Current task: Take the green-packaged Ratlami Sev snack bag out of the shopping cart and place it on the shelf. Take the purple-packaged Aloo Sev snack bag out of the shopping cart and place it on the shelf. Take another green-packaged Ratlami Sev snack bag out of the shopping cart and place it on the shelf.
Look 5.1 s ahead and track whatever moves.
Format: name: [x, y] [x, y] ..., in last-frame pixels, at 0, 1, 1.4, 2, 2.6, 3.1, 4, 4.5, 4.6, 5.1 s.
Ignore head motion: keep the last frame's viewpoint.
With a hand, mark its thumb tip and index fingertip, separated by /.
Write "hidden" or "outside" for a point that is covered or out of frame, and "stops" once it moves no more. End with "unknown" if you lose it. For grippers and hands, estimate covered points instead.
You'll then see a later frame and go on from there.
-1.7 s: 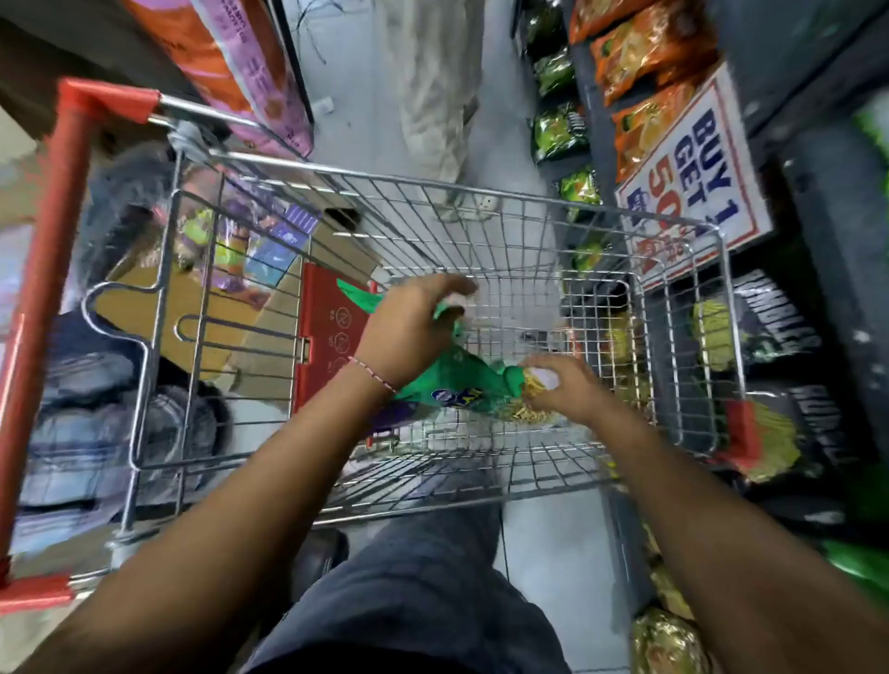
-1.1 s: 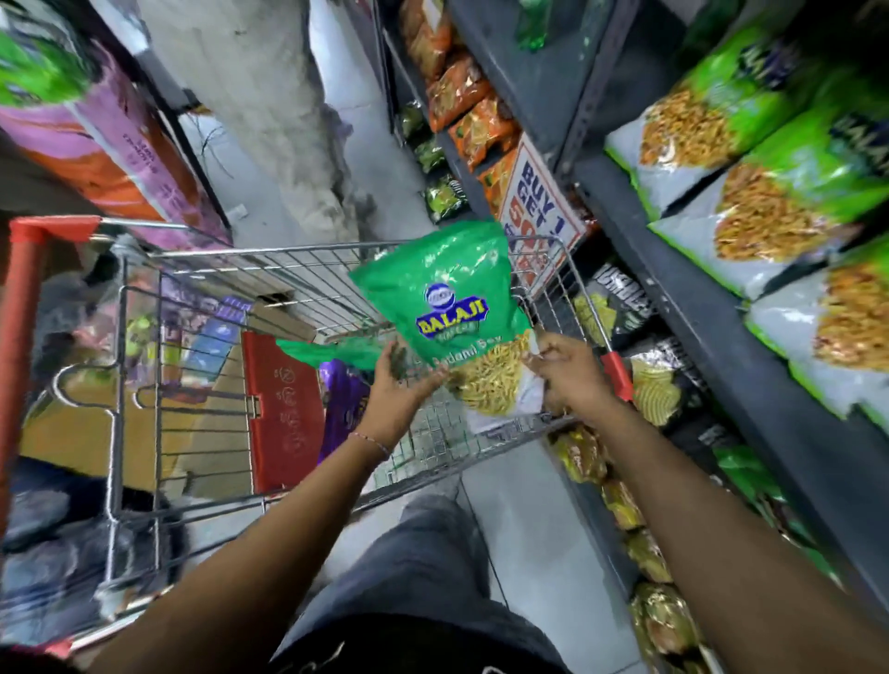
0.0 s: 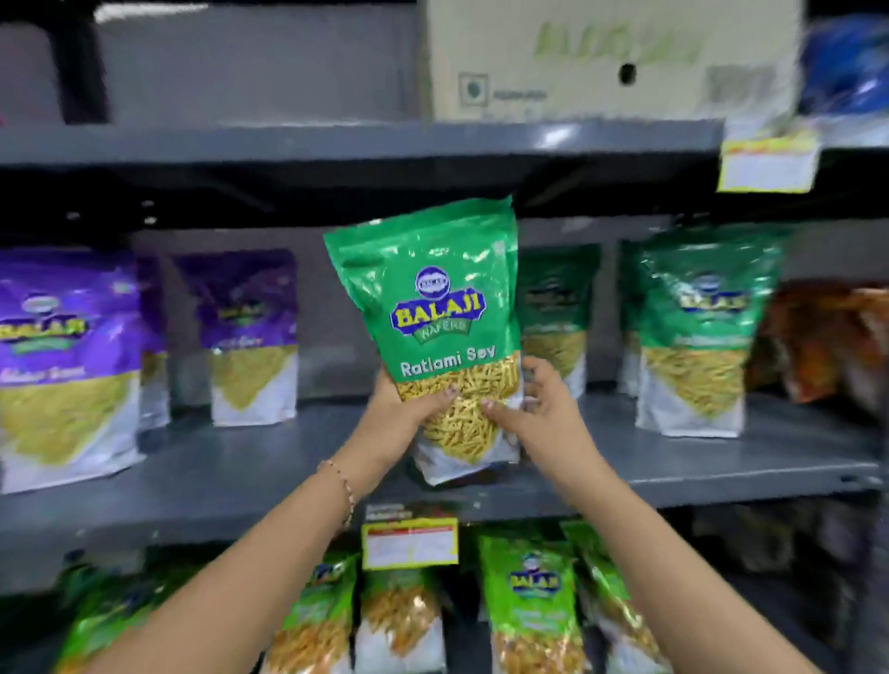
green Ratlami Sev snack bag: [440, 338] [542, 330] [537, 336] stops
purple Aloo Sev snack bag: hidden hidden hidden hidden outside outside [187, 355] [173, 383] stops
left hand: [455, 398]/[433, 367] [516, 364]/[468, 354] [98, 569]/[120, 536] unknown
right hand: [478, 404]/[500, 369] [564, 375]/[583, 352] [172, 612]/[190, 549] outside outside outside [181, 438]/[226, 391] outside outside outside

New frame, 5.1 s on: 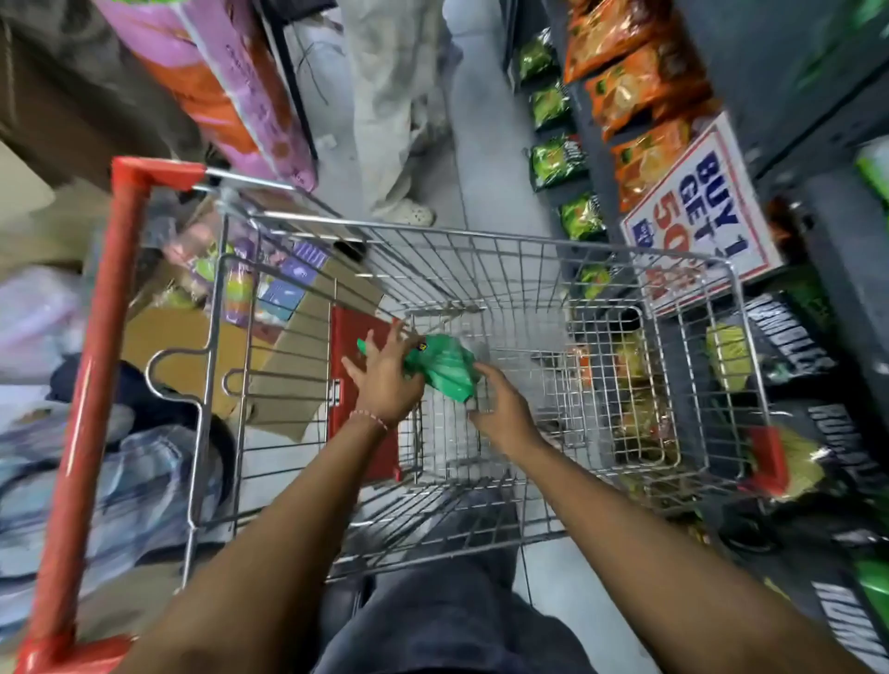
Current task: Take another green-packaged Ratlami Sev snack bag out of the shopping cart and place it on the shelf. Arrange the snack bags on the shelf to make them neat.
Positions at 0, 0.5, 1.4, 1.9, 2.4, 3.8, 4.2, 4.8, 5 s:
green Ratlami Sev snack bag: [438, 366] [494, 343] hidden hidden hidden hidden hidden hidden hidden
left hand: [418, 377]/[423, 340] [477, 351]/[411, 275] unknown
right hand: [466, 416]/[475, 368] [532, 324]/[527, 339] unknown

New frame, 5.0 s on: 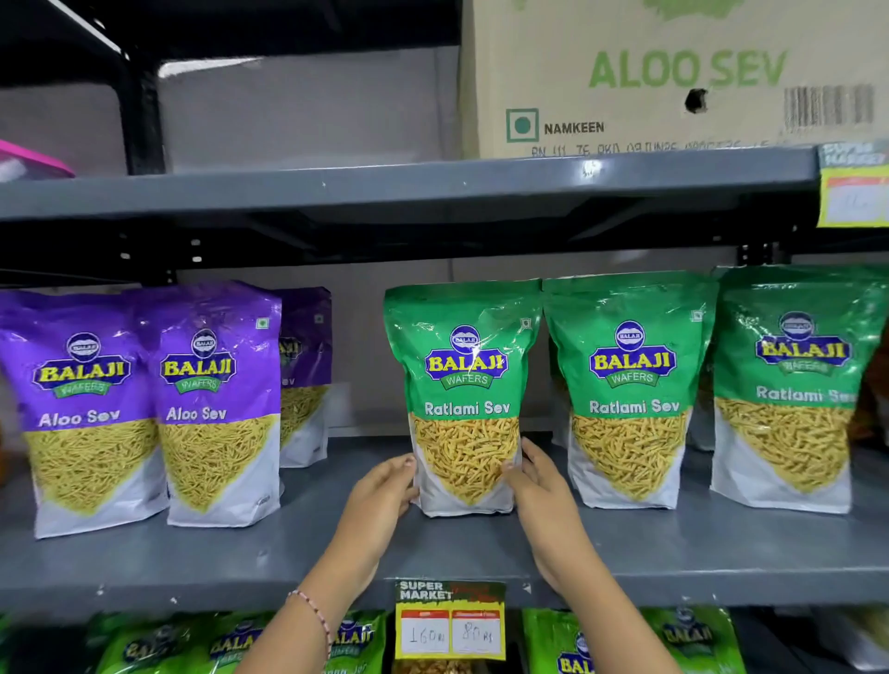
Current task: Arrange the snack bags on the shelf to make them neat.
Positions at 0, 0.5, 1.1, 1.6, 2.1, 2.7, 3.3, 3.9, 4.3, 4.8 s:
purple Aloo Sev snack bag: [218, 403] [218, 403] [218, 403] [218, 403] [218, 403] [218, 403] [218, 403] [217, 403] [254, 400] [259, 403]
left hand: [414, 465]/[429, 463] [406, 302]/[398, 308] [399, 304]/[397, 311] [466, 288]/[459, 276] [568, 284]/[556, 287] [551, 281]/[522, 272] [484, 336]/[477, 304] [200, 461]/[192, 447] [247, 486]/[212, 465] [205, 487]/[218, 477]
right hand: [504, 472]/[507, 441] [526, 470]/[523, 474] [529, 469]/[525, 473] [677, 457]/[672, 458] [686, 470]/[678, 460] [687, 466]/[698, 474] [710, 460]/[706, 447] [232, 494]/[274, 439] [263, 481]/[290, 441] [297, 291]/[305, 302]

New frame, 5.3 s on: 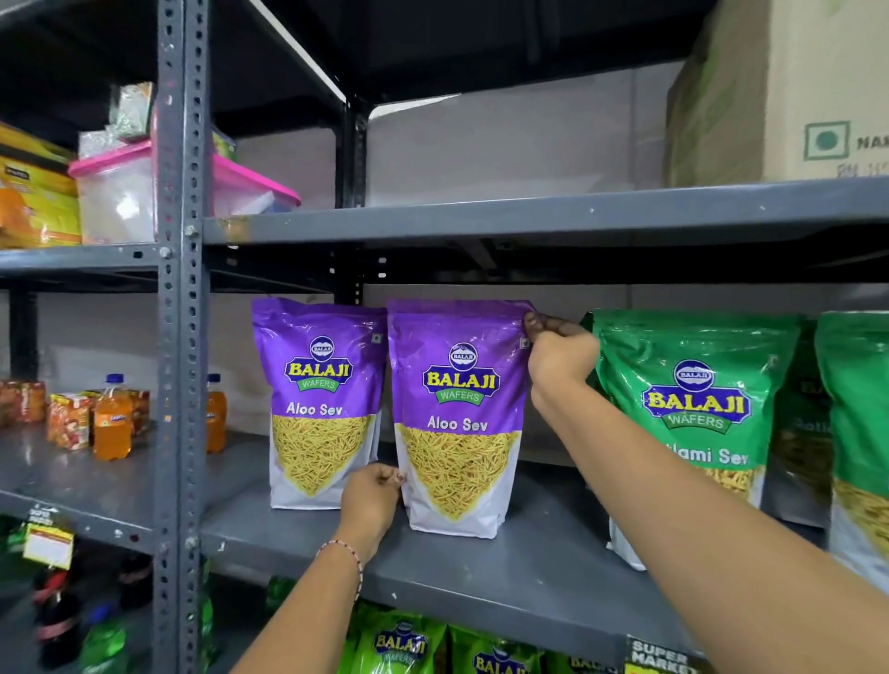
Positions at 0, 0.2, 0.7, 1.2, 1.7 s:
left hand: [394, 479]/[405, 489] [396, 477]/[406, 487] [439, 458]/[423, 455] [439, 458]/[397, 423] [678, 511]/[656, 487]
right hand: [526, 314]/[527, 319] [524, 316]/[527, 322] [477, 533]/[508, 485] [628, 506]/[643, 484] [708, 548]/[738, 516]

